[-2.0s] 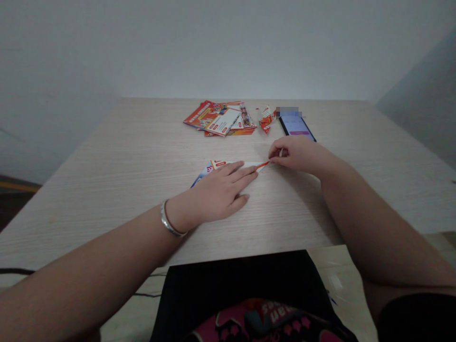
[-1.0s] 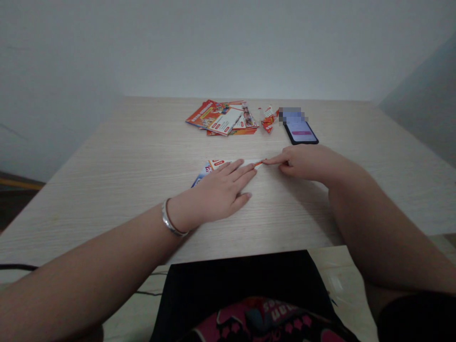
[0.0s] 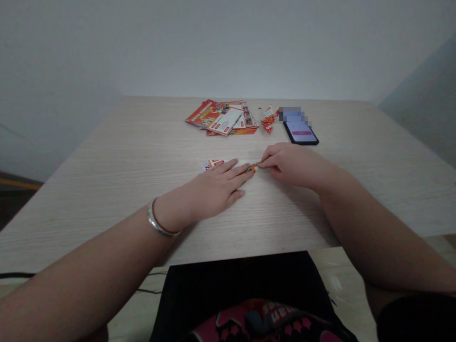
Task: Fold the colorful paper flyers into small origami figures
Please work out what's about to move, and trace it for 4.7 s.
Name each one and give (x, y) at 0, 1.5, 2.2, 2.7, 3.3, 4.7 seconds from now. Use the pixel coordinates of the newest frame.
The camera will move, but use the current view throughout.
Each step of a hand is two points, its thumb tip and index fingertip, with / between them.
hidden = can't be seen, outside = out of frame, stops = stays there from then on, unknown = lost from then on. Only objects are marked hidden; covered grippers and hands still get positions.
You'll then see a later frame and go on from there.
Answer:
blue and orange paper flyer: (225, 170) (232, 162) (235, 160) (234, 158) (231, 162) (236, 167)
left hand: (244, 191)/(253, 173) (231, 167)/(230, 161) (237, 171)/(239, 168) (240, 180)/(238, 180) (228, 176)/(212, 184) (239, 165)/(234, 169)
right hand: (270, 167)/(262, 172) (251, 168)/(244, 171) (254, 168)/(251, 174) (258, 166)/(258, 170) (257, 166)/(258, 169) (245, 167)/(245, 168)

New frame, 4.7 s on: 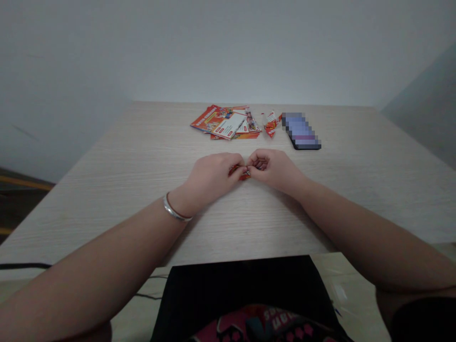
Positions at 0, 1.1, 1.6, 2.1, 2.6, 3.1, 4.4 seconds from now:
blue and orange paper flyer: (240, 171) (234, 168) (234, 166) (237, 162) (238, 165) (236, 152) (243, 171)
left hand: (243, 169)/(238, 172) (228, 163)/(223, 171) (226, 161)/(221, 168) (236, 158)/(232, 163) (236, 164)/(235, 166) (221, 159)/(218, 161) (236, 177)/(243, 165)
right hand: (248, 171)/(248, 171) (272, 169)/(267, 170) (275, 162)/(273, 163) (257, 165)/(257, 167) (254, 166)/(253, 168) (273, 164)/(274, 164) (279, 168)/(274, 174)

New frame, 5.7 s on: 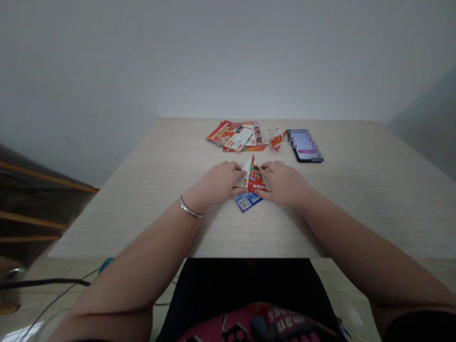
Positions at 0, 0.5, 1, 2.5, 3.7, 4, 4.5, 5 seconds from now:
blue and orange paper flyer: (250, 184) (251, 184) (256, 181) (259, 169) (262, 171) (261, 171) (259, 169) (262, 166)
left hand: (246, 191)/(244, 177) (241, 171)/(244, 161) (233, 175)/(241, 164) (237, 183)/(244, 170) (243, 175)/(245, 174) (244, 165)/(245, 166) (243, 182)/(247, 175) (244, 170)/(239, 175)
right hand: (252, 191)/(259, 174) (260, 183)/(255, 161) (276, 175)/(274, 168) (274, 191)/(259, 176) (272, 203)/(256, 172) (270, 197)/(253, 169) (271, 184)/(257, 177) (269, 170)/(269, 165)

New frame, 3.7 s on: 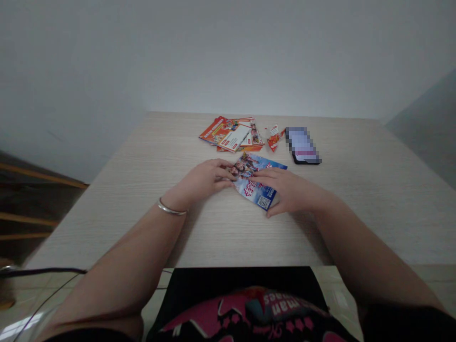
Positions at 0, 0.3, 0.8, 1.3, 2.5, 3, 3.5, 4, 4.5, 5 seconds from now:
blue and orange paper flyer: (254, 179) (253, 180) (252, 177) (255, 174) (255, 171) (248, 163) (251, 172) (251, 171) (256, 174) (256, 173)
left hand: (234, 183)/(236, 182) (234, 175)/(235, 175) (234, 192)/(238, 183) (235, 178)/(230, 183) (223, 182)/(229, 178) (232, 181)/(235, 178) (235, 186)/(242, 174) (232, 184)/(240, 176) (238, 191)/(245, 188) (243, 191)/(243, 188)
right hand: (265, 215)/(248, 179) (262, 208)/(245, 178) (264, 193)/(249, 185) (262, 178)/(262, 171) (285, 180)/(276, 175) (267, 173)/(260, 167) (258, 191)/(249, 187) (261, 194)/(255, 194) (265, 181)/(272, 188) (265, 181)/(272, 186)

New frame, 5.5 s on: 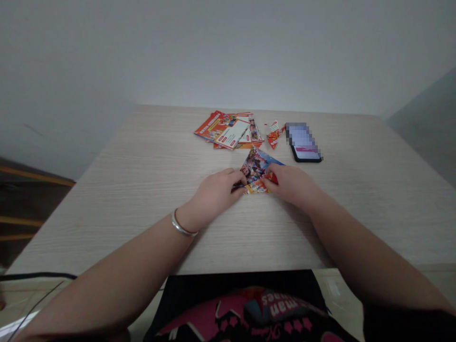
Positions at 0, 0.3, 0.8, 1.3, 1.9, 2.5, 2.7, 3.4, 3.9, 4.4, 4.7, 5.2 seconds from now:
left hand: (243, 189)/(244, 187) (240, 190)/(245, 188) (243, 193)/(249, 192) (245, 197)/(251, 196) (243, 192)/(248, 191) (245, 194)/(247, 195) (242, 196)/(245, 197) (238, 203)/(245, 200) (236, 208)/(246, 197) (237, 211)/(247, 194) (234, 212)/(241, 195) (236, 200)/(242, 192)
right hand: (261, 179)/(268, 178) (258, 183)/(266, 182) (266, 180)/(272, 182) (270, 177)/(273, 180) (273, 173)/(274, 176) (257, 190)/(262, 192) (261, 192)/(265, 193) (261, 189)/(268, 190) stops

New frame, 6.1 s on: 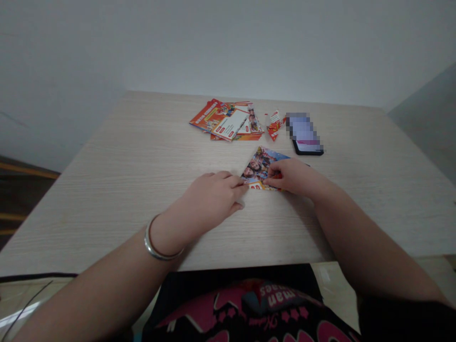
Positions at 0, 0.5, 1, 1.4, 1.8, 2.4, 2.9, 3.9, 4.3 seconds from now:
left hand: (240, 204)/(247, 190) (235, 195)/(234, 192) (241, 199)/(249, 187) (242, 204)/(253, 189) (244, 202)/(250, 190) (237, 190)/(233, 192) (253, 213)/(258, 186) (260, 208)/(264, 184) (261, 208)/(266, 183)
right hand: (264, 181)/(270, 184) (265, 181)/(272, 183) (265, 181)/(271, 184) (267, 177)/(272, 180) (267, 177)/(272, 180) (267, 178)/(272, 180) (266, 172)/(269, 170) (280, 167)/(285, 170) (273, 172)/(278, 172)

